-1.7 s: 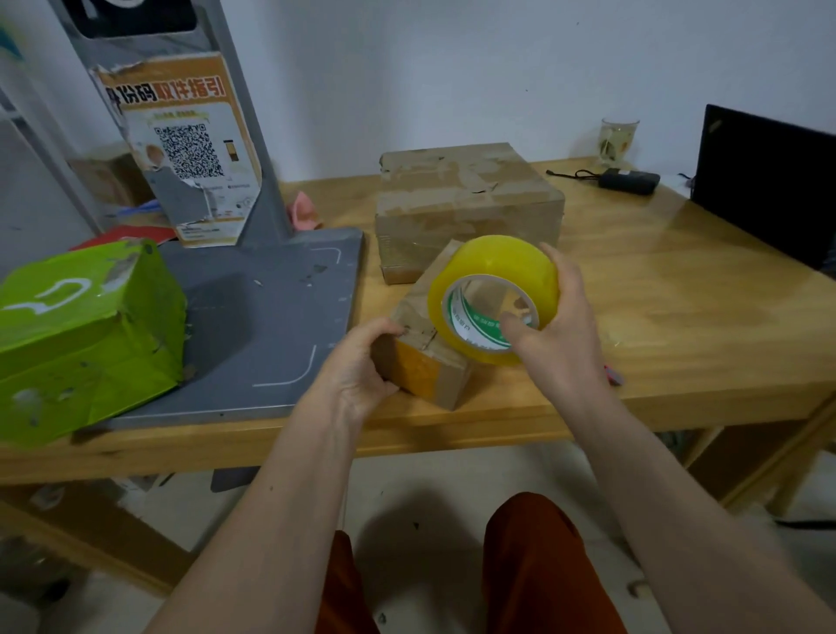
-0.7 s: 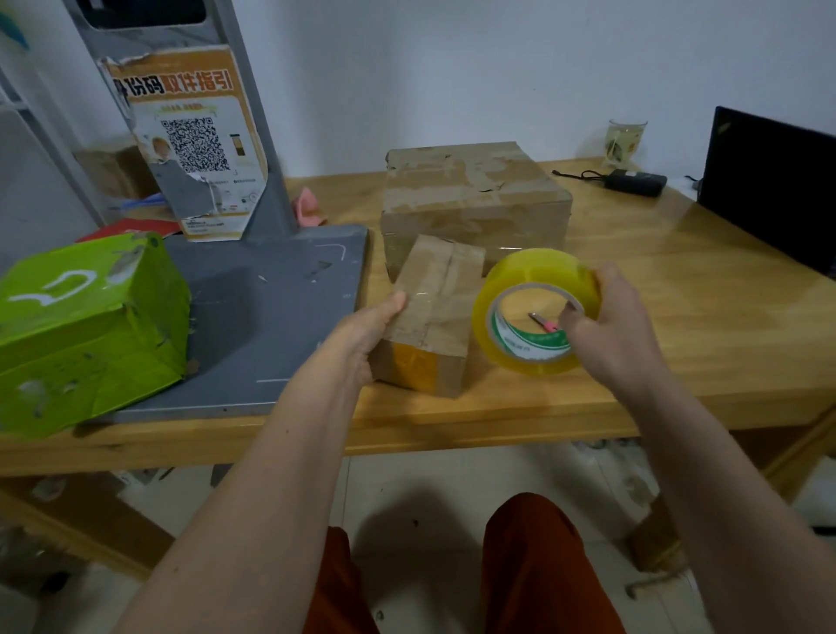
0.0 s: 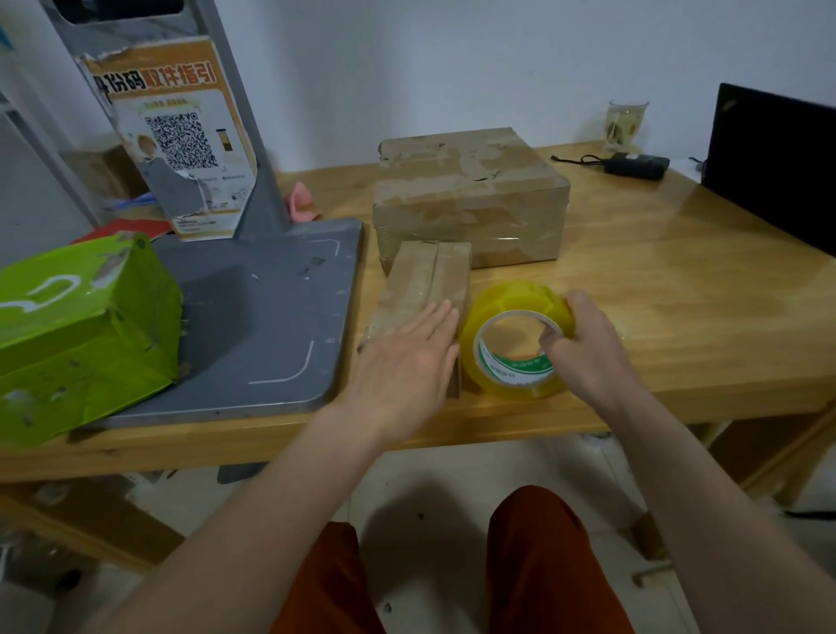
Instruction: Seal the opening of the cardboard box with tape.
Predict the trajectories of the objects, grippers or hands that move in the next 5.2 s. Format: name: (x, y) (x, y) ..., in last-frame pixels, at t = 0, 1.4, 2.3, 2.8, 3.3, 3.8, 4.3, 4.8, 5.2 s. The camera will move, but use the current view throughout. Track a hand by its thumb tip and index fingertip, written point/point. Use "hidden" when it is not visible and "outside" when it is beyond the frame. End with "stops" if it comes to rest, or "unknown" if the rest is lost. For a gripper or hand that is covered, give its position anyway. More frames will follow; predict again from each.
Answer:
small brown cardboard box with shipping label: (423, 301) (439, 337) (426, 274) (441, 290) (457, 335) (435, 348) (436, 315) (440, 315) (445, 309)
yellow roll of packing tape: (517, 340) (449, 250) (507, 242) (534, 286) (474, 267) (419, 285) (516, 274) (557, 279) (548, 316)
left hand: (456, 341)/(456, 298) (446, 313)/(422, 270) (495, 330)/(439, 268) (488, 329)/(422, 260) (472, 355)/(419, 279) (430, 331)/(401, 291) (437, 336)/(416, 307) (443, 337)/(416, 312) (472, 339)/(421, 295)
right hand: (542, 330)/(542, 314) (474, 249)/(473, 241) (509, 267)/(520, 232) (542, 304)/(544, 284) (497, 269)/(500, 249) (445, 278)/(458, 276) (538, 254)/(542, 241) (598, 264)/(589, 229) (580, 306)/(576, 277)

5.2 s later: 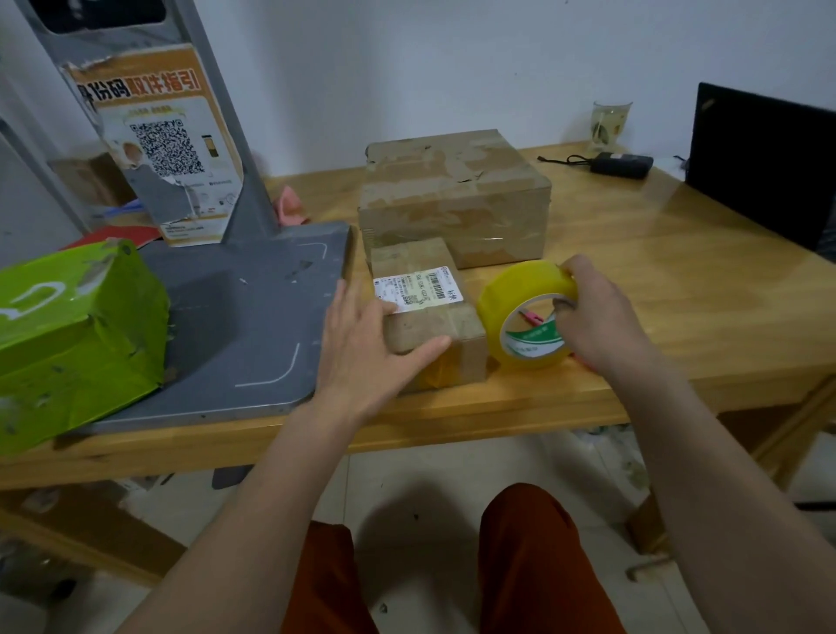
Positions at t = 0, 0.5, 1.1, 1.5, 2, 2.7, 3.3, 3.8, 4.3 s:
small brown cardboard box with shipping label: (426, 309) (425, 302) (374, 253) (314, 288) (346, 329) (376, 314) (409, 329) stops
yellow roll of packing tape: (529, 314) (524, 315) (461, 218) (467, 320) (474, 355) (478, 265) (448, 227) stops
pink utility knife: (533, 318) (533, 318) (533, 318) (533, 318) (533, 318) (533, 318) (533, 318) (542, 318) (555, 314)
left hand: (453, 338)/(404, 296) (491, 350)/(426, 270) (479, 333)/(368, 259) (428, 333)/(424, 240) (434, 374)/(431, 315) (495, 356)/(458, 240) (479, 238)/(460, 222) (491, 232)/(448, 209) (486, 237)/(445, 211)
right hand: (560, 303)/(556, 275) (541, 302)/(556, 271) (455, 240)/(457, 232) (452, 302)/(450, 289) (454, 314)/(431, 276) (471, 227)/(455, 194) (460, 197)/(440, 162) (547, 340)/(559, 328) (555, 302)/(550, 342)

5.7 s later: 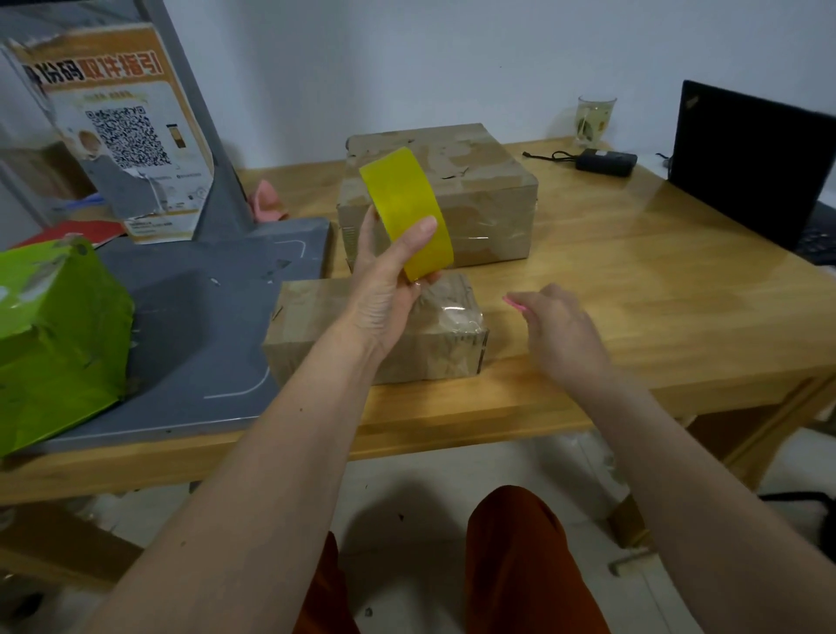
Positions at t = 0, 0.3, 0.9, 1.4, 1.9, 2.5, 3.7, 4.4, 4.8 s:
small brown cardboard box with shipping label: (392, 335) (392, 335) (384, 339) (395, 310) (408, 309) (408, 309) (412, 313) (404, 304) (422, 323)
yellow roll of packing tape: (406, 214) (401, 213) (369, 218) (278, 240) (244, 302) (228, 319) stops
pink utility knife: (517, 306) (537, 332) stops
left hand: (448, 223)/(401, 201) (441, 216)/(399, 202) (402, 230)/(377, 205) (321, 270)/(262, 215) (281, 348)/(226, 263) (205, 328)/(142, 292) (399, 289)/(384, 256) (380, 264)/(367, 267) (457, 313)/(412, 254)
right hand: (530, 311)/(510, 289) (451, 343)/(443, 319) (406, 365)/(440, 311) (390, 305)/(416, 245) (234, 329)/(251, 282) (243, 339)/(266, 290) (393, 259)/(397, 233) (433, 300)/(446, 264) (454, 251)/(477, 236)

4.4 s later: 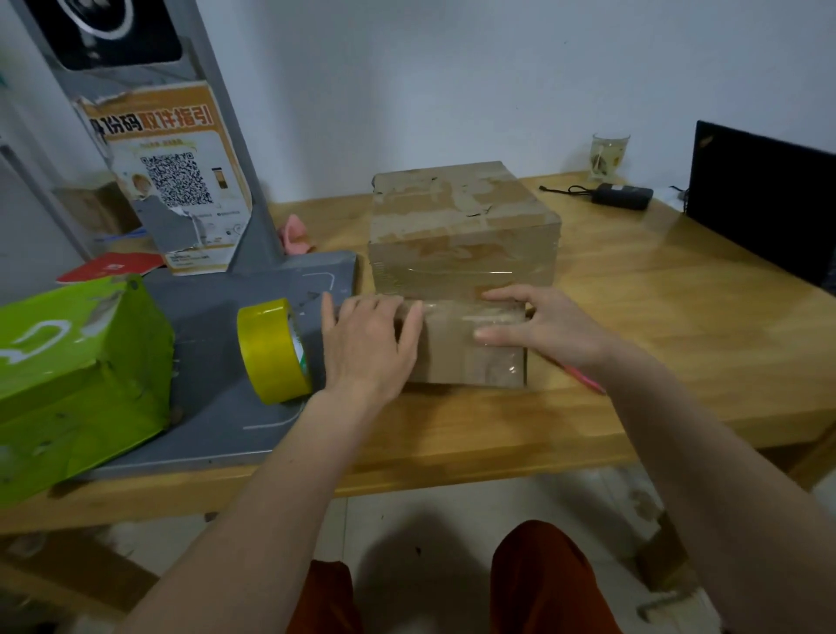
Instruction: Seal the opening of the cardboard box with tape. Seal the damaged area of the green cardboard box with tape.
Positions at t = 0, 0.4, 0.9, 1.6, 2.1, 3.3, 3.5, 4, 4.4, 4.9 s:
small brown cardboard box with shipping label: (438, 340) (456, 359) (455, 364) (464, 357) (471, 350) (456, 298) (417, 215) (233, 238) (251, 289) (251, 289)
green cardboard box with torn corner: (81, 379) (81, 379) (81, 379) (81, 379) (81, 379) (81, 379) (81, 379) (81, 379) (81, 379) (52, 228)
left hand: (416, 302)/(400, 303) (493, 351)/(444, 291) (456, 385)/(399, 285) (494, 393)/(427, 303) (482, 388)/(456, 312) (472, 369)/(414, 318) (368, 313)/(300, 185) (104, 314)/outside outside outside
right hand: (469, 338)/(477, 301) (487, 290)/(506, 274) (450, 318)/(480, 276) (485, 305)/(509, 270) (466, 368)/(448, 334) (485, 180)/(520, 143) (510, 94)/(493, 112) (293, 210)/(296, 217) (99, 287)/(106, 244) (47, 254)/(75, 212)

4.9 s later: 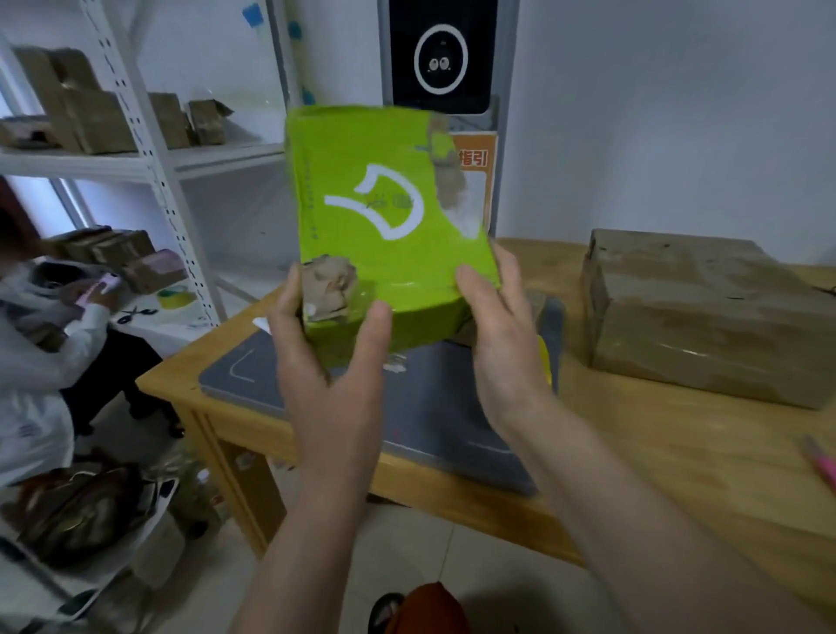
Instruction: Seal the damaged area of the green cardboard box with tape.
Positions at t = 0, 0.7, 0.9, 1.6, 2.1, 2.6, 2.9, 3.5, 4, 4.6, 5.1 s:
green cardboard box with torn corner: (385, 235) (747, 388) (684, 423) (688, 431) (694, 427) (694, 430) (688, 433) (681, 432) (674, 428) (675, 430) (667, 425)
left hand: (379, 305)/(322, 270) (777, 407)/(745, 382) (781, 485)/(733, 425) (804, 468)/(783, 447) outside/(823, 462) (821, 451)/(798, 452) (832, 478)/(820, 436) (798, 439)/(782, 419) (794, 457)/(803, 425) outside (775, 451)/(815, 435)
right hand: (452, 266)/(462, 236) outside outside/(827, 394) (825, 499)/(824, 460) outside outside outside outside outside outside (823, 466)/outside

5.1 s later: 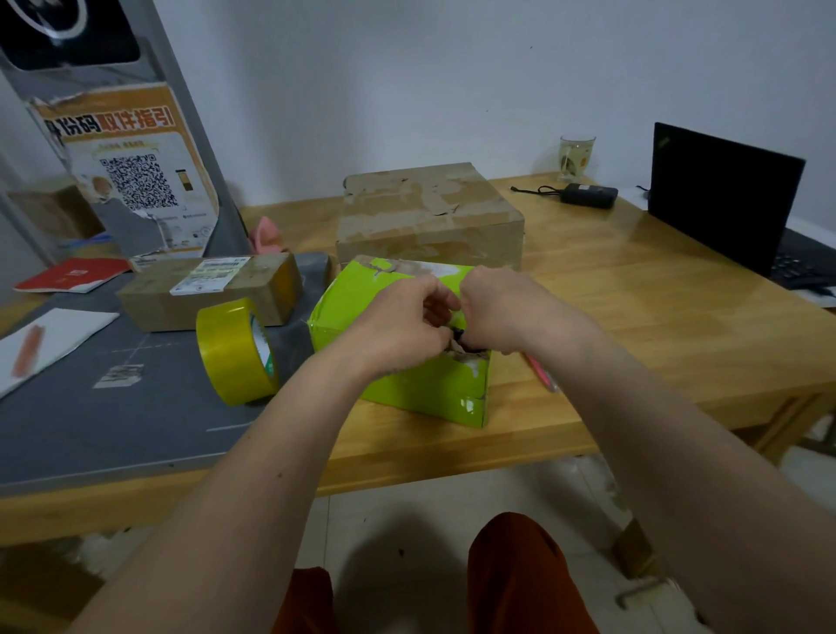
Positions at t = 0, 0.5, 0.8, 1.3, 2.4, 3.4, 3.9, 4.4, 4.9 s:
left hand: (436, 335)/(457, 313) (438, 329)/(455, 310) (439, 325)/(455, 316) (437, 322)/(441, 310) (449, 351)/(451, 297) (478, 350)/(471, 319) (489, 330)/(482, 296) (357, 306)/(337, 302) (314, 328)/(319, 321)
right hand: (464, 335)/(476, 325) (466, 318)/(466, 312) (459, 363)/(463, 349) (457, 323)/(462, 326) (481, 324)/(475, 312) (477, 328)/(479, 319) (492, 316)/(489, 304) (489, 307)/(491, 285) (507, 297)/(489, 285)

